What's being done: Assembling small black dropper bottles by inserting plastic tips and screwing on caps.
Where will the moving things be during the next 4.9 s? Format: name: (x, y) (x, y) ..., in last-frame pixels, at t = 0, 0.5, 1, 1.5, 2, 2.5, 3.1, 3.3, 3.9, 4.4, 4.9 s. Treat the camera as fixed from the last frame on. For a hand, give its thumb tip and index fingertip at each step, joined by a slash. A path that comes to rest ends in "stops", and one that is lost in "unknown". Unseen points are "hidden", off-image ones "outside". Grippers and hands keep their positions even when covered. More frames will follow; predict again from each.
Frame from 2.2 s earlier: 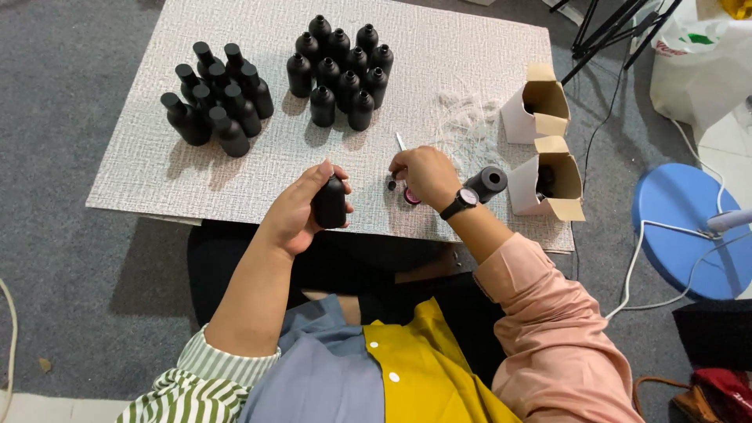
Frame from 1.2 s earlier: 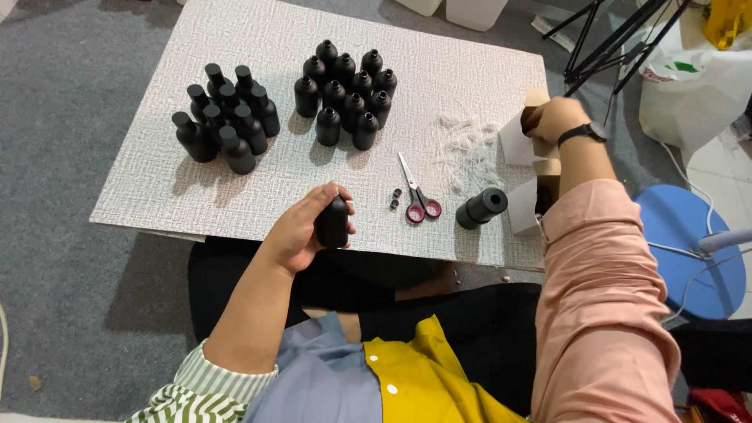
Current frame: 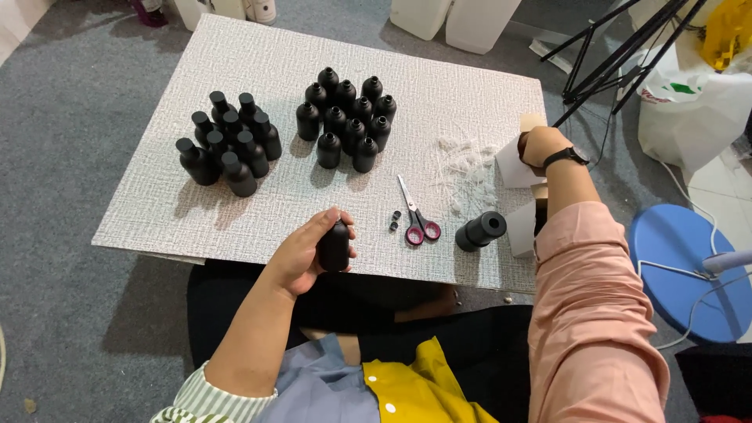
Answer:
small black bottle: (334, 246) (336, 243) (376, 236) (405, 260) (397, 248) (395, 249) (396, 247) (396, 249) (395, 247) (395, 251) (394, 254)
small black cap: hidden (541, 121) (465, 209) (454, 217) (452, 216) (452, 216) (446, 205) (441, 206) (438, 200) (437, 209) (423, 221)
left hand: (333, 206)/(347, 221) (334, 207)/(352, 218) (385, 193)/(398, 214) (407, 251)/(417, 230) (398, 235)/(406, 221) (401, 234)/(407, 222) (407, 239)/(409, 224) (403, 237)/(409, 227) (392, 219)/(405, 214) (395, 222)/(407, 217) (397, 227)/(409, 225)
right hand: (530, 158)/(527, 156) (544, 129)/(539, 118) (461, 222)/(471, 194) (452, 232)/(459, 196) (459, 224)/(464, 207) (464, 217)/(463, 222) (440, 224)/(446, 209) (433, 224)/(440, 208) (424, 217)/(438, 202) (448, 209)/(447, 206) (430, 222)/(429, 208)

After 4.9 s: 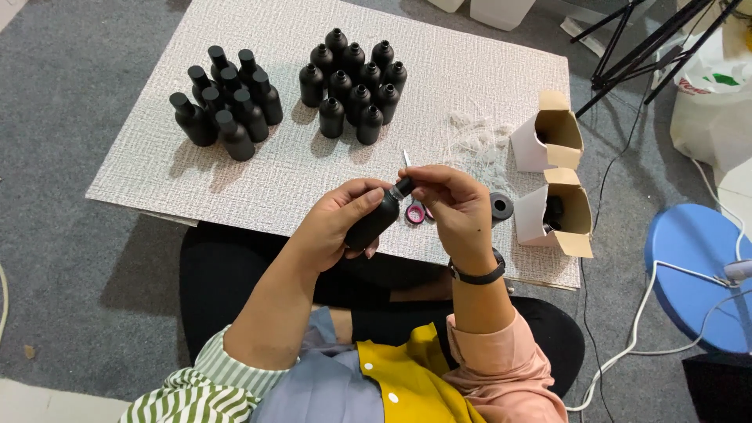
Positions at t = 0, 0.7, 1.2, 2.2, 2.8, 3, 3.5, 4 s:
small black bottle: (371, 220) (368, 227) (366, 230) (361, 237) (362, 235) (363, 234) (370, 227) (395, 225)
small black cap: (404, 186) (402, 200) (401, 203) (397, 213) (398, 210) (398, 209) (400, 211) (419, 192)
left hand: (376, 190)/(390, 190) (376, 197)/(386, 203) (377, 195)/(386, 209) (378, 209)/(378, 219) (380, 209)/(379, 217) (381, 209)/(381, 217) (388, 214)/(381, 211) (406, 207)/(406, 203)
right hand: (412, 188)/(412, 172) (410, 200)/(406, 196) (414, 203)/(407, 196) (398, 211)/(400, 210) (401, 206)/(400, 206) (403, 206)/(400, 204) (401, 209)/(401, 201) (422, 189)/(418, 182)

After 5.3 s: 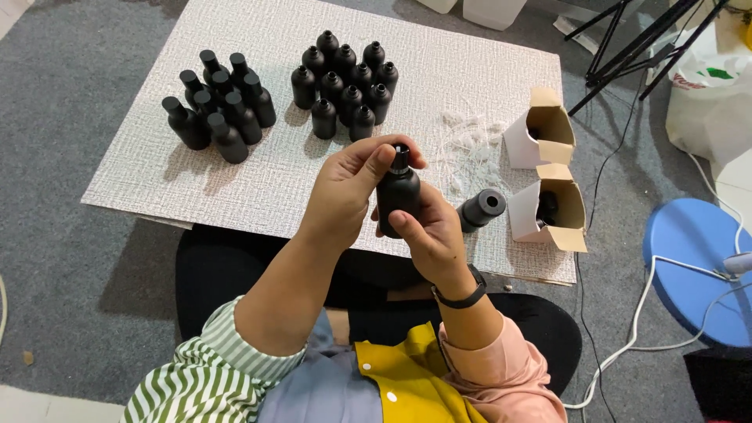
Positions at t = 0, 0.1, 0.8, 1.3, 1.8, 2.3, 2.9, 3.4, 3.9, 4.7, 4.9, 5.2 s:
small black bottle: (398, 200) (400, 201) (403, 189) (363, 183) (359, 184) (341, 167) (341, 175) (349, 158) (359, 135) (376, 124) stops
small black cap: (399, 156) (402, 157) (396, 145) (367, 142) (366, 143) (384, 154) (385, 181) hidden hidden hidden hidden hidden
black cylindrical capping tool: (481, 210) (481, 210) (481, 210) (472, 208) (521, 137) (431, 174) (410, 190) (398, 190) (389, 185) (393, 176) stops
left hand: (387, 145)/(410, 150) (390, 145)/(415, 154) (387, 149)/(410, 140) (356, 135)/(373, 141) (369, 178)/(358, 159) (348, 170)/(342, 147) (350, 177)/(345, 153) (366, 125)/(366, 118) (340, 53)/(346, 114) (380, 73)/(369, 103) (388, 71)/(369, 99) (388, 67)/(370, 96)
right hand: (395, 212)/(388, 201) (398, 211)/(389, 201) (413, 182)/(403, 180) (458, 216)/(475, 193) (537, 156)/(514, 131) (412, 195)/(428, 159) (407, 215)/(414, 170) (388, 218)/(400, 179) (365, 211)/(385, 170) (376, 200)/(386, 169) (380, 195)/(384, 171) (394, 186)/(383, 182)

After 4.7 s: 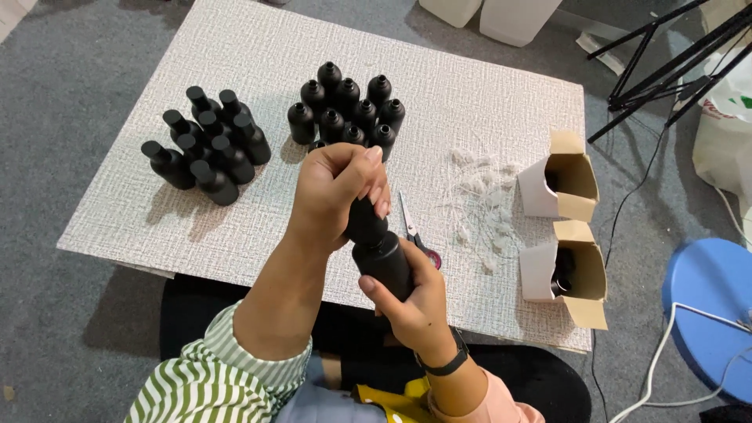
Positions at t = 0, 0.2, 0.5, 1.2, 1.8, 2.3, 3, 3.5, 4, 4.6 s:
small black bottle: (365, 217) (370, 215) (369, 215) (344, 257) (375, 283) (388, 302) (386, 297) (379, 293) (382, 309) (382, 320)
black cylindrical capping tool: (384, 268) (385, 265) (386, 278) (409, 288) (450, 250) (454, 259) (440, 250) (435, 241) (443, 258) (429, 262)
left hand: (374, 158)/(358, 193) (383, 156)/(359, 188) (382, 154)/(359, 187) (331, 217)/(359, 213) (358, 270)/(383, 280) (390, 318)/(388, 291) (388, 296)/(392, 279) (384, 296)/(377, 275) (395, 314)/(397, 310) (377, 301)/(398, 302)
right hand: (366, 283)/(380, 242) (370, 278)/(378, 245) (385, 277)/(374, 262) (437, 275)/(406, 266) (481, 250)/(454, 206) (482, 239)/(451, 218) (501, 240)/(437, 206) (465, 240)/(443, 209) (469, 247)/(443, 227) (472, 242)/(424, 224)

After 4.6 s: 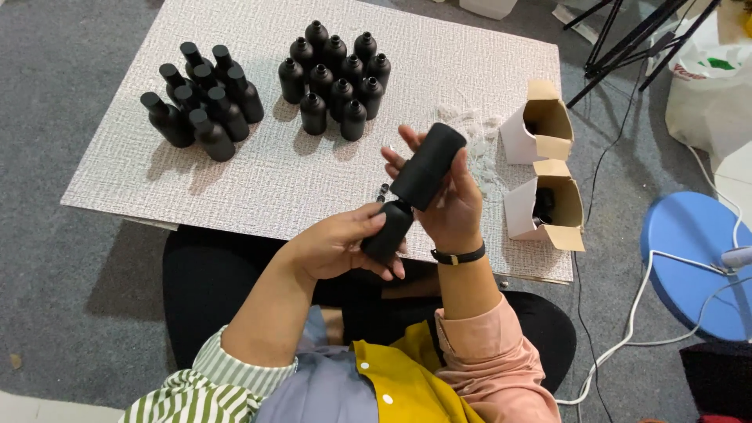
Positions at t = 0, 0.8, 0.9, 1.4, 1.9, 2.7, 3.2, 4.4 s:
small black bottle: (387, 233) (382, 227) (377, 230) (382, 233) (382, 240) (383, 235) (374, 245) (332, 235)
black cylindrical capping tool: (428, 166) (426, 163) (424, 168) (424, 176) (430, 175) (425, 175) (414, 174) (372, 166)
left hand: (381, 213)/(400, 217) (393, 207)/(392, 203) (385, 205)/(393, 219) (402, 224)/(394, 220) (382, 220)/(393, 223) (400, 227)/(388, 215) (377, 218)/(392, 230) (343, 216)/(349, 205)
right hand: (465, 148)/(422, 136) (461, 153)/(421, 129) (459, 161)/(428, 136) (442, 161)/(422, 145) (462, 165)/(416, 139) (459, 157)/(423, 143) (448, 169)/(417, 146) (386, 167)/(371, 135)

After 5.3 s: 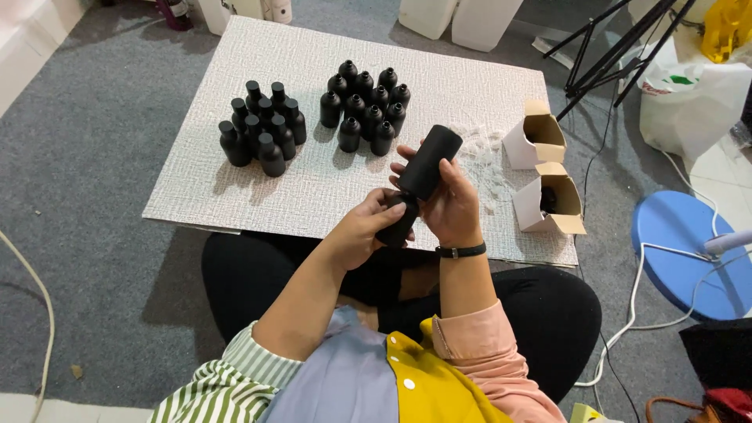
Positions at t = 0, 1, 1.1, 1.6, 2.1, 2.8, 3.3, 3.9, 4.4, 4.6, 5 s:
small black bottle: (397, 220) (394, 200) (397, 196) (412, 202) (413, 198) (382, 166) (379, 136) (390, 93) (396, 73) (395, 91) (407, 143)
black cylindrical capping tool: (430, 162) (430, 146) (431, 142) (435, 156) (434, 154) (446, 156) (437, 162) (426, 159) (440, 146) (449, 142) (480, 127)
left hand: (403, 204)/(402, 199) (410, 191)/(396, 181) (414, 191)/(397, 181) (429, 195)/(418, 191) (429, 191)/(414, 177) (393, 169)/(386, 154) (394, 146)/(378, 117) (407, 99)/(395, 76) (407, 87)/(398, 36) (401, 104)/(393, 63) (417, 159)/(395, 135)
right hand: (448, 163)/(427, 138) (444, 148)/(424, 134) (441, 140)/(421, 128) (436, 146)/(419, 150) (451, 143)/(421, 150) (436, 175)/(451, 141) (454, 163)/(439, 155) (461, 157)/(431, 149) (453, 162)/(455, 148) (467, 146)/(456, 145) (526, 101)/(513, 95)

